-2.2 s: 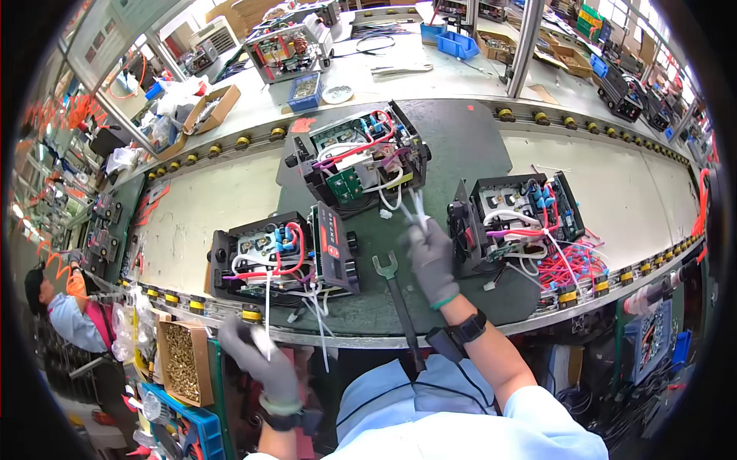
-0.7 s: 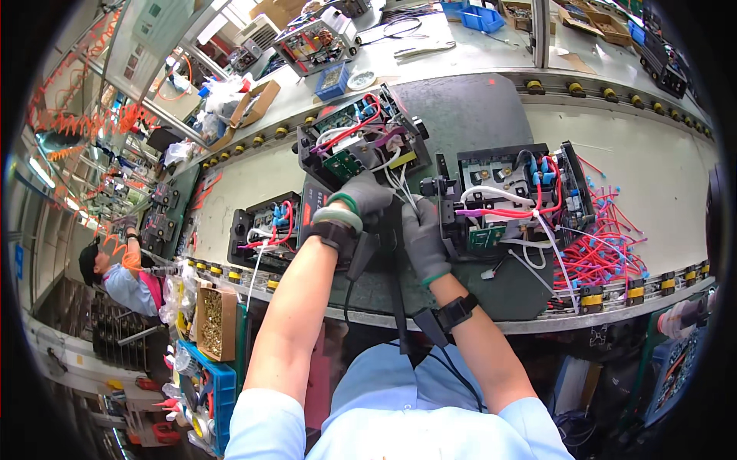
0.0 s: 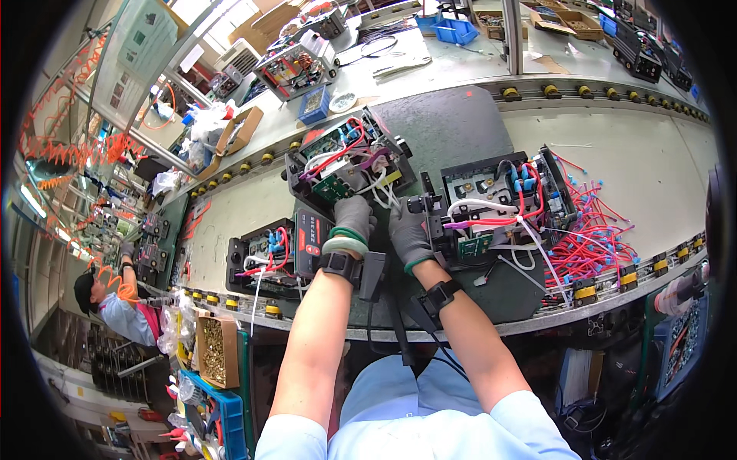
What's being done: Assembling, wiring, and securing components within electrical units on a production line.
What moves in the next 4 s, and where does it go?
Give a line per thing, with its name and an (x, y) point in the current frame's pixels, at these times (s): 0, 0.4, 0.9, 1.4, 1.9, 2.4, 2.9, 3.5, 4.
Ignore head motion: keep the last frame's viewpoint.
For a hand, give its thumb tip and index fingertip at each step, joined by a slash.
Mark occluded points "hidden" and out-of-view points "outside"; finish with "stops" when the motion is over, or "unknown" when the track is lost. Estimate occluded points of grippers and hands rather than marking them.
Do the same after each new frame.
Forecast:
bunch of white zip ties: (391, 199) (376, 190) (383, 197) (373, 190) (396, 176) (416, 180) (386, 177) (381, 171) (370, 184)
left hand: (362, 202)/(365, 201) (362, 203)/(366, 204) (362, 201)/(361, 197) (381, 202)/(371, 199) (389, 201)/(372, 199) (373, 203)/(369, 195) (376, 200)/(373, 192) (381, 202)/(375, 195) (384, 200)/(374, 194)
right hand: (393, 203)/(396, 203) (374, 202)/(378, 204) (384, 206)/(388, 204) (374, 202)/(377, 196) (382, 193)/(380, 194) (400, 196)/(401, 198) (381, 193)/(381, 187) (378, 191)/(382, 180) (378, 197)/(379, 184)

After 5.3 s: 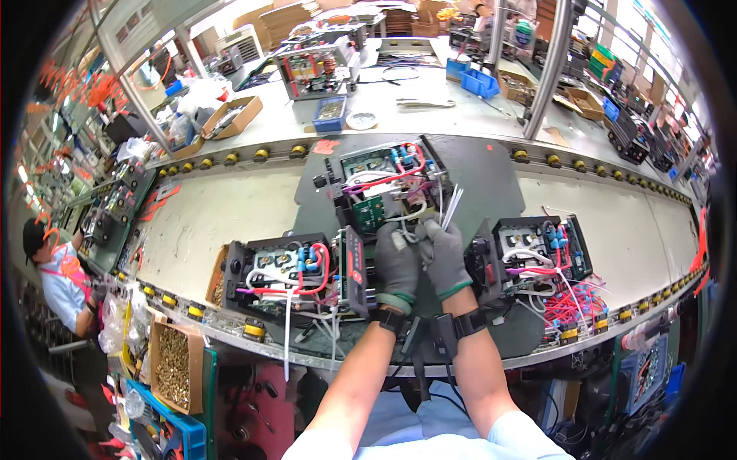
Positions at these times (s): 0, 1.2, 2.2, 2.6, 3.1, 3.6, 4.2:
bunch of white zip ties: (450, 208) (455, 224) (437, 194) (436, 192) (466, 209) (433, 212) (435, 212)
left hand: (398, 233)/(397, 226) (413, 209)/(422, 183) (406, 187)/(405, 180) (415, 187)/(412, 181) (421, 192)/(420, 184) (418, 182)/(410, 175) (415, 179)/(409, 176)
right hand: (429, 219)/(423, 221) (431, 226)/(425, 237) (410, 194)/(406, 197) (411, 196)/(406, 193) (437, 217)/(424, 206) (413, 221)/(410, 223) (414, 221)/(408, 226)

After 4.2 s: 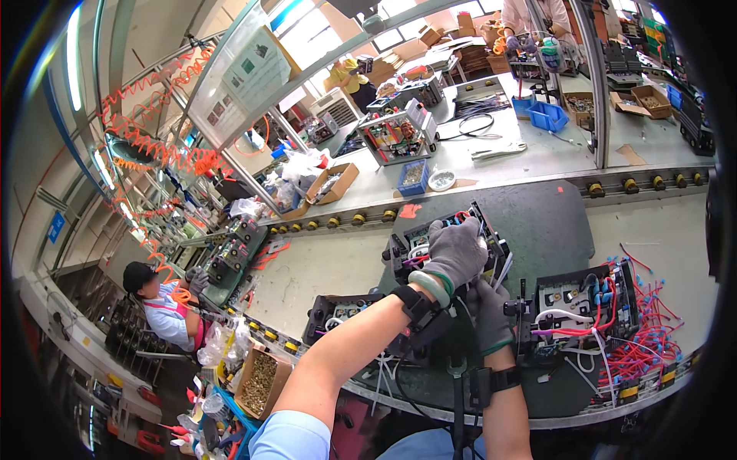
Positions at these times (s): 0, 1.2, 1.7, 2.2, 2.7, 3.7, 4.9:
bunch of white zip ties: (501, 270) (517, 271) (501, 263) (512, 258) (497, 296) (462, 240) (479, 227)
single white zip tie: hidden hidden hidden hidden (492, 269) (510, 279) (517, 282)
left hand: (477, 241)/(473, 238) (478, 258)/(477, 258) (476, 261)/(480, 260) (479, 263)/(482, 263) (469, 255)/(482, 247) (445, 241)/(441, 227) (457, 245)/(456, 241)
right hand: (480, 280)/(475, 284) (491, 268)/(485, 282) (483, 261)/(474, 266) (491, 255)/(483, 263) (474, 297)/(468, 298) (456, 246)/(459, 249) (457, 243)/(456, 244)

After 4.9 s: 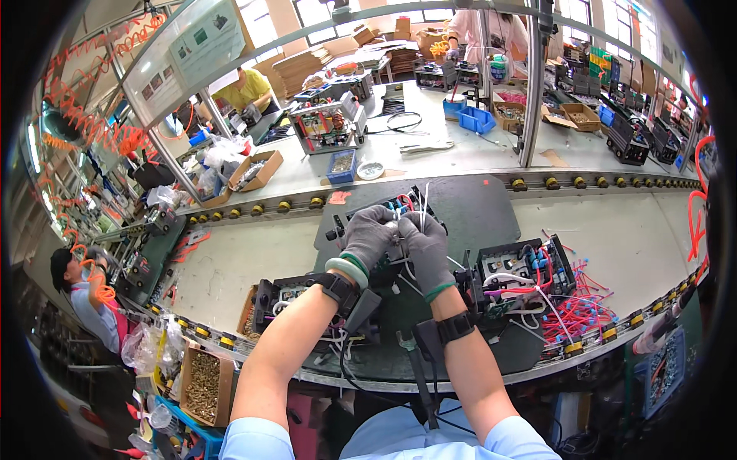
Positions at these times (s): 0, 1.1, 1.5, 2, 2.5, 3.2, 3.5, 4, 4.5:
bunch of white zip ties: (423, 207) (430, 203) (407, 210) (434, 202) (375, 281) (432, 333) (435, 352) (480, 341) hidden
single white zip tie: (451, 260) (464, 261) (457, 253) (474, 263) (451, 248) stops
left hand: (398, 225)/(397, 222) (401, 225)/(399, 222) (397, 225)/(399, 220) (407, 224)/(403, 221) (405, 223)/(399, 217) (289, 316)/(283, 298) (291, 334)/(290, 315) (299, 264)/(302, 260) (395, 247)/(390, 236)
right hand: (402, 221)/(400, 222) (410, 212)/(411, 209) (405, 223)/(411, 215) (415, 210)/(414, 214) (368, 292)/(376, 283) (438, 346)/(439, 340) (438, 364)/(442, 359) (482, 358)/(490, 339) (540, 388)/(539, 387)

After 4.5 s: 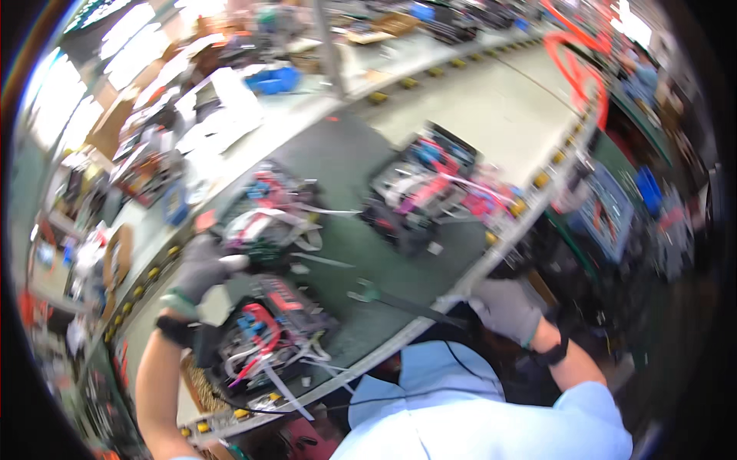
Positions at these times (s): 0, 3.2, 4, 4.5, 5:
coiled black power cord: hidden (666, 319) (342, 340) (167, 423) (145, 415)
coiled black power cord: hidden hidden (640, 236) (638, 191) (570, 18)
right hand: (474, 300)/(473, 299) (665, 331)/(667, 317) (640, 242)/(652, 238) (668, 227)/(667, 215) (624, 162)/(607, 64)

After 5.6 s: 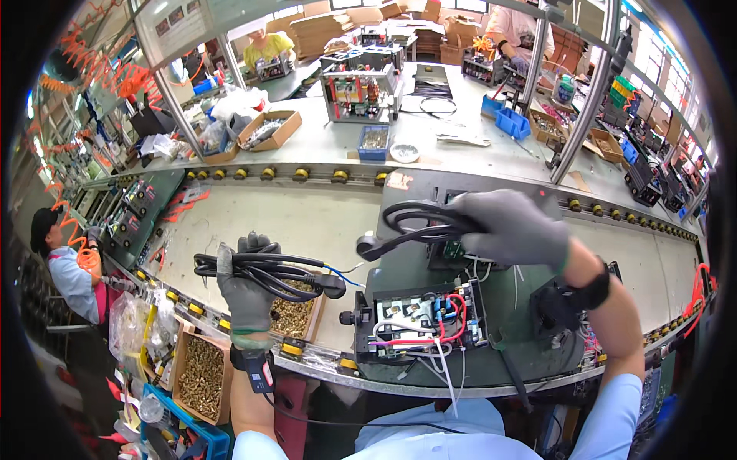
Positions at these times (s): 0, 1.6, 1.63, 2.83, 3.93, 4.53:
coiled black power cord: (424, 221) hidden hidden (404, 271) stops
small black plastic fitting: hidden (315, 275) (307, 273) (604, 275) (609, 303) (543, 308)
left hand: (218, 250)/(245, 237) (315, 271)/(291, 211) (316, 272)/(295, 209) (583, 293)/(587, 278) (601, 292)/(604, 281) (633, 109)/(630, 131)
right hand: (469, 239)/(455, 219) (333, 279)/(295, 239) (322, 288)/(277, 242) (605, 277)/(605, 266) (602, 313)/(609, 286) (538, 317)/(538, 304)

